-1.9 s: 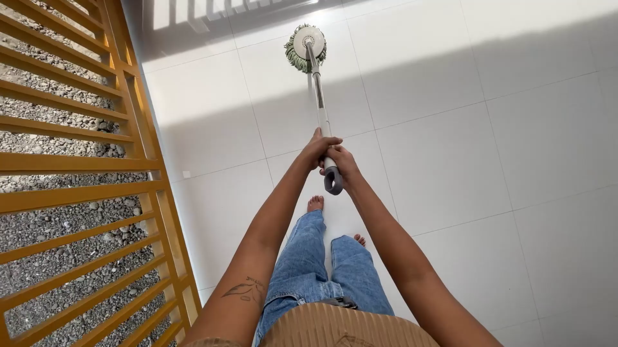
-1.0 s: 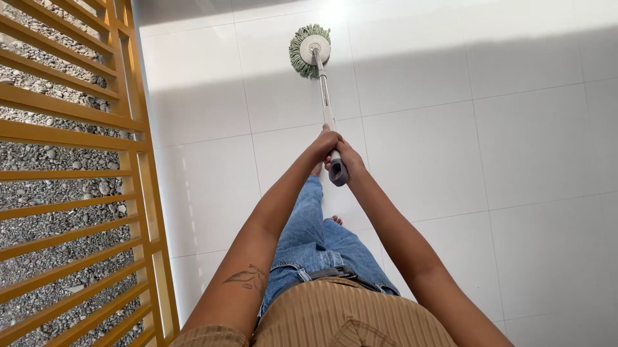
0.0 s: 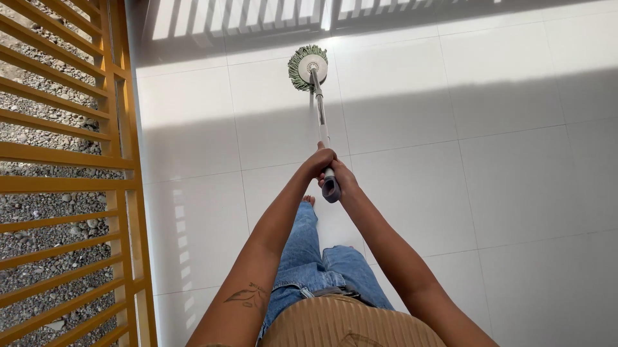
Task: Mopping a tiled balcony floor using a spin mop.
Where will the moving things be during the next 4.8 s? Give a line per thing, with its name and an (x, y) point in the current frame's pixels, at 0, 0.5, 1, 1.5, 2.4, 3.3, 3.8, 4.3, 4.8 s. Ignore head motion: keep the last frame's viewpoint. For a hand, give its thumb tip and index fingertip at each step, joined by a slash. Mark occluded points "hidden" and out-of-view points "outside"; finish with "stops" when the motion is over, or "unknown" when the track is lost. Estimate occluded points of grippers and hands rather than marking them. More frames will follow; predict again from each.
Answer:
spin mop with green and white head: (322, 114) (356, 201) (357, 135) (364, 49) (413, 162) (408, 50) (423, 100) (452, 154) (457, 82)
left hand: (344, 168)/(322, 148) (381, 266)/(351, 233) (379, 190)/(352, 170) (380, 88)/(362, 86) (441, 211)/(411, 195) (432, 84)/(405, 82) (439, 144)/(416, 135) (472, 203)/(445, 189) (483, 122)/(453, 114)
right hand: (328, 162)/(326, 157) (363, 247)/(361, 236) (364, 180)/(362, 174) (372, 85)/(371, 83) (413, 211)/(409, 204) (413, 88)/(410, 87) (428, 146)/(425, 144) (454, 202)/(450, 199) (461, 128)/(457, 128)

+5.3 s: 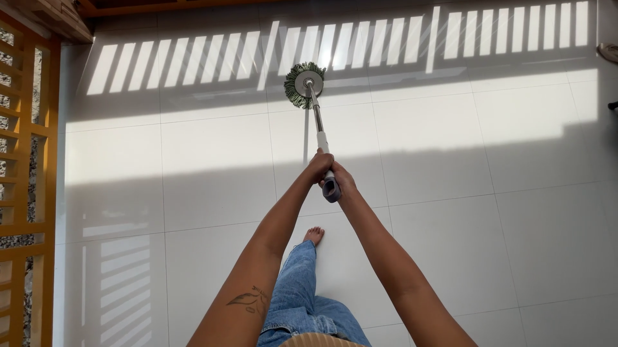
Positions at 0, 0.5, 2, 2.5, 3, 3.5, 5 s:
spin mop with green and white head: (319, 121) (352, 193) (389, 108) (433, 194) (462, 238) (456, 150) (517, 215)
left hand: (335, 156)/(319, 145) (374, 246)/(353, 225) (418, 149)/(395, 137) (469, 250)/(437, 228) (500, 299)/(463, 271) (487, 194)/(452, 179) (551, 272)/(507, 246)
right hand: (327, 161)/(327, 161) (365, 242)/(365, 240) (393, 157)/(392, 156) (443, 244)/(442, 244) (472, 288)/(470, 294) (459, 198)/(461, 204) (512, 262)/(512, 264)

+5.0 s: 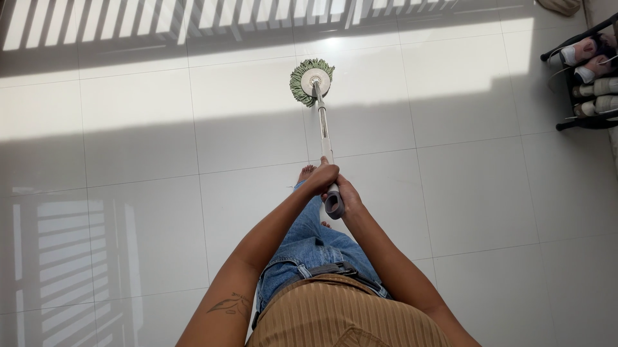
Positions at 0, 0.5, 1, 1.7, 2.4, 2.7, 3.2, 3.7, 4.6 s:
spin mop with green and white head: (323, 126) (322, 48) (332, 28) (358, 127) (374, 33) outside (412, 43) (430, 118) outside
left hand: (336, 174)/(318, 158) (335, 86)/(317, 78) (351, 67)/(332, 62) (374, 184)/(354, 164) (383, 75)/(365, 68) (388, 34)/(372, 30) (429, 91)/(407, 82) (448, 176)/(424, 157) (476, 31)/(455, 24)
right hand: (329, 175)/(328, 177) (325, 101)/(327, 103) (337, 83)/(338, 83) (360, 186)/(360, 184) (371, 85)/(370, 88) (379, 40)/(378, 45) (417, 104)/(414, 107) (423, 193)/(420, 195) (457, 47)/(454, 51)

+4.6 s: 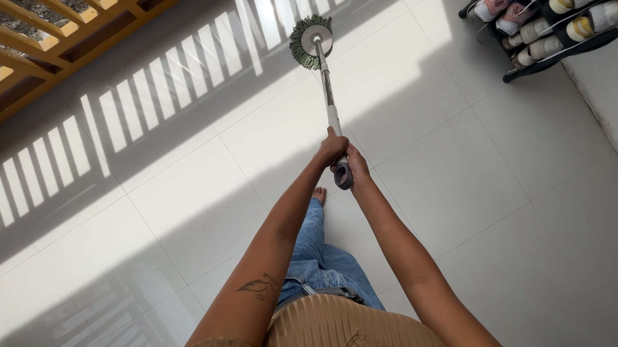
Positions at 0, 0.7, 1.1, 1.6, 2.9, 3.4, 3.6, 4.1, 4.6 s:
spin mop with green and white head: (328, 92) (396, 198) (407, 187) (415, 47) (508, 104) (492, 5) outside (536, 3) (541, 3)
left hand: (349, 143)/(330, 127) (425, 274)/(400, 242) (438, 260)/(409, 231) (447, 99)/(418, 85) (558, 163)/(513, 148) (537, 54)/(495, 51) (532, 22)/(489, 24) (611, 43)/(556, 47) (614, 28)/(557, 37)
right hand: (342, 151)/(341, 154) (410, 259)/(407, 261) (414, 242)/(411, 241) (411, 107)/(410, 104) (527, 171)/(522, 167) (514, 60)/(510, 60) (515, 26)/(511, 28) (569, 60)/(565, 63) (570, 53)/(570, 59)

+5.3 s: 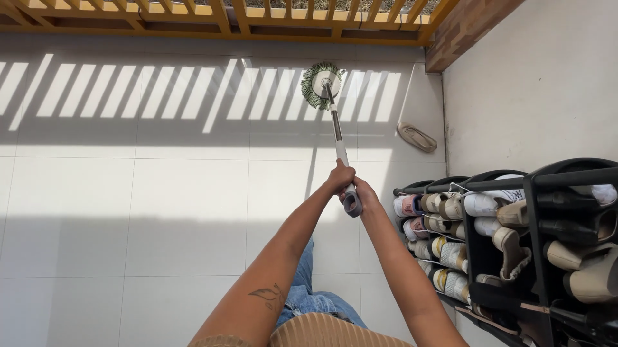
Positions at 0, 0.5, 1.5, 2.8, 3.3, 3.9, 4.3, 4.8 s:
spin mop with green and white head: (337, 127) (335, 88) (356, 222) (296, 96) (316, 204) (294, 197) (248, 105) (230, 82)
left hand: (359, 173)/(339, 159) (356, 131)/(336, 123) (399, 273)/(368, 255) (323, 135)/(308, 131) (352, 246)/(333, 235) (326, 237)/(310, 227) (275, 136)/(264, 133) (258, 118)/(248, 116)
right hand: (347, 177)/(343, 182) (342, 142)/(338, 146) (386, 281)/(379, 285) (316, 154)/(323, 146) (354, 272)/(355, 252) (330, 264)/(335, 247) (271, 156)/(282, 148) (257, 137)/(268, 131)

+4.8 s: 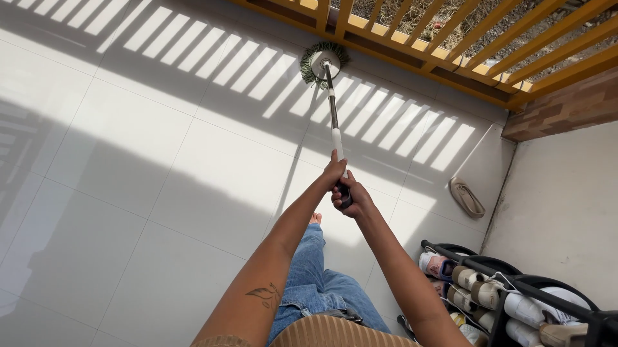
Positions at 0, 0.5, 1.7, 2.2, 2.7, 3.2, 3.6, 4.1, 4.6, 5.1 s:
spin mop with green and white head: (334, 114) (336, 217) (296, 156) (324, 153) (374, 181) (301, 125) (244, 87) (327, 84) (383, 69) (274, 36)
left hand: (347, 158)/(335, 150) (359, 272)/(344, 254) (319, 195)/(305, 185) (369, 191)/(353, 194) (438, 193)/(421, 206) (341, 141)/(335, 156) (294, 107)/(278, 118) (404, 95)/(370, 111) (467, 57)/(420, 90) (329, 52)/(303, 73)
right hand: (340, 178)/(349, 171) (356, 293)/(361, 274) (315, 219)/(323, 205) (376, 221)/(378, 202) (493, 231)/(472, 206) (365, 153)/(359, 141) (294, 107)/(290, 105) (404, 100)/(392, 102) (467, 69)/(450, 72) (329, 41)/(320, 43)

